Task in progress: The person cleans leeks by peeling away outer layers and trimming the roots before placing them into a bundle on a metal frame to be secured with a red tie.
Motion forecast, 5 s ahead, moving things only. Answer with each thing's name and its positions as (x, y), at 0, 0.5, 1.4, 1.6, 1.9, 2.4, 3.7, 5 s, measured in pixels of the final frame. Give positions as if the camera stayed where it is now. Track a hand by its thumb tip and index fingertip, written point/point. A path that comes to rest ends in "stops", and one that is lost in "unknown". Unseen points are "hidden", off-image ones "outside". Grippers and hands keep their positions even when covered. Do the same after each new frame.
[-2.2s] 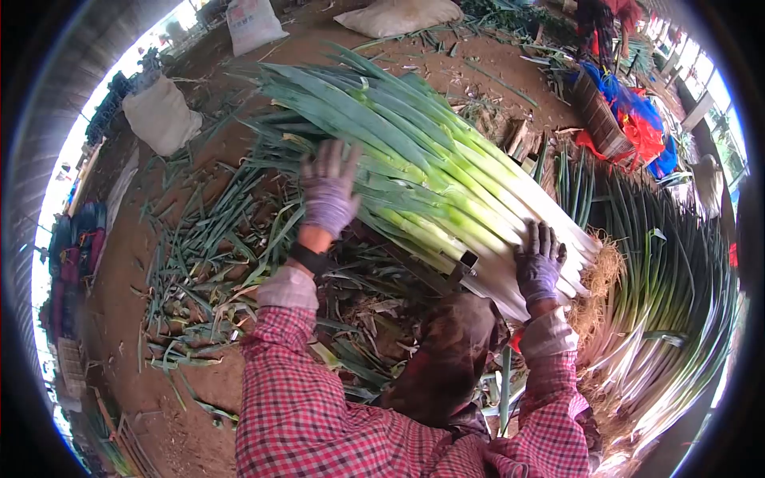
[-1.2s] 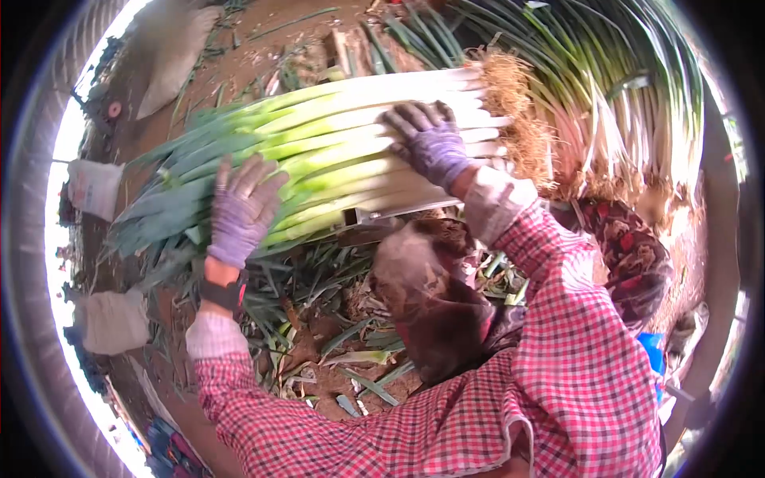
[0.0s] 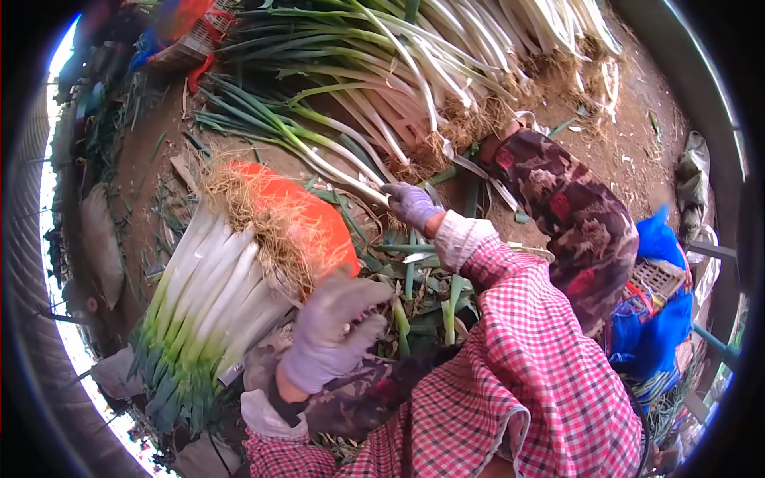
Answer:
slender leek with a curved white stalk: (406, 60) (406, 60) (401, 27) (376, 43) (341, 114) (319, 137) hidden hidden
thick leek with a trimmed end: hidden hidden hidden hidden (407, 56) (399, 63) (177, 374) (195, 358)
left hand: (378, 323)/(378, 292) (368, 316)/(375, 294) (409, 287)/(417, 268) (408, 283)/(416, 266) (402, 288)/(410, 271) (399, 292)/(406, 276) (163, 417)/(148, 409) (183, 426)/(169, 414)
right hand: (391, 197)/(384, 188) (366, 183)/(373, 168) (408, 63)/(419, 39) (399, 84)/(403, 75) (386, 161)/(386, 138) (440, 90)/(443, 86) (239, 359)/(210, 354) (220, 349)/(200, 346)

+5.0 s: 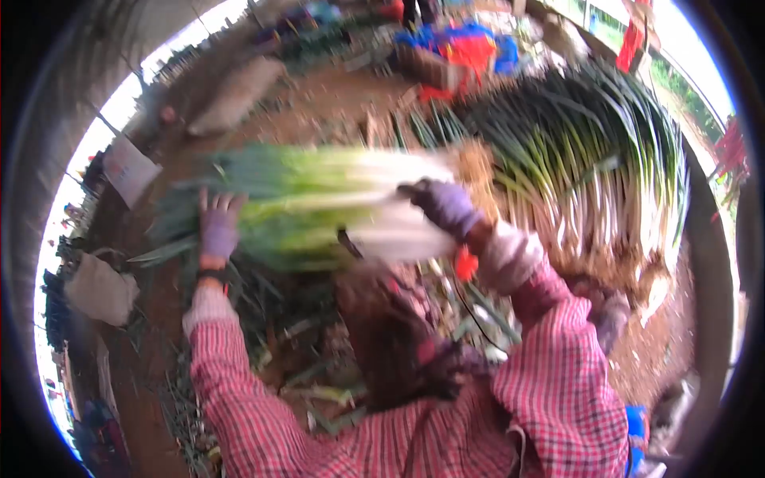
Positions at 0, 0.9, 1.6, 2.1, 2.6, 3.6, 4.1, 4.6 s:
thick leek with a trimmed end: (323, 203) (327, 235) stops
left hand: (230, 217)/(241, 196) (275, 267)/(273, 248) (203, 237)/(218, 245) (215, 209)/(204, 213) (206, 231)/(208, 232) (468, 247)/(472, 243) (521, 277)/(524, 275) (515, 279)/(518, 277)
right hand: (413, 206)/(401, 191) (431, 238)/(421, 224) (440, 235)/(424, 219) (437, 237)/(424, 223) (429, 239)/(416, 224) (496, 288)/(490, 277) (531, 241)/(532, 233) (550, 211)/(555, 204)

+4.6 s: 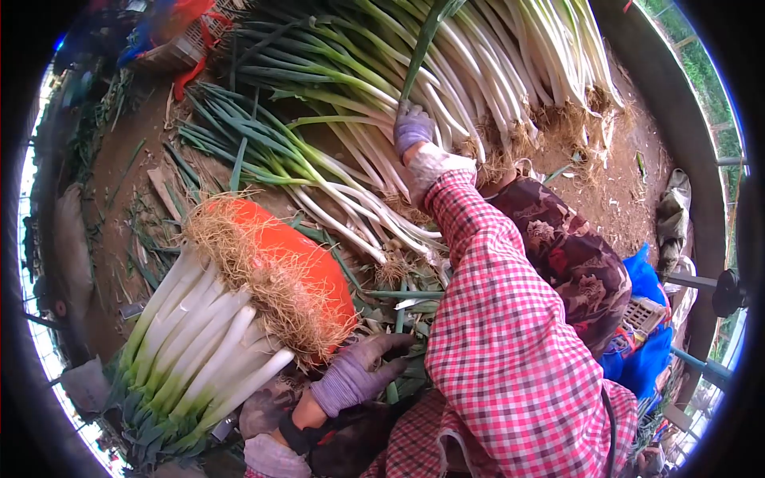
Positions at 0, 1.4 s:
leek with dark green leaves and roots: (388, 102) (343, 185)
left hand: (403, 365)/(408, 341) (414, 353)/(417, 330)
right hand: (404, 119)/(406, 103) (379, 233)/(391, 225)

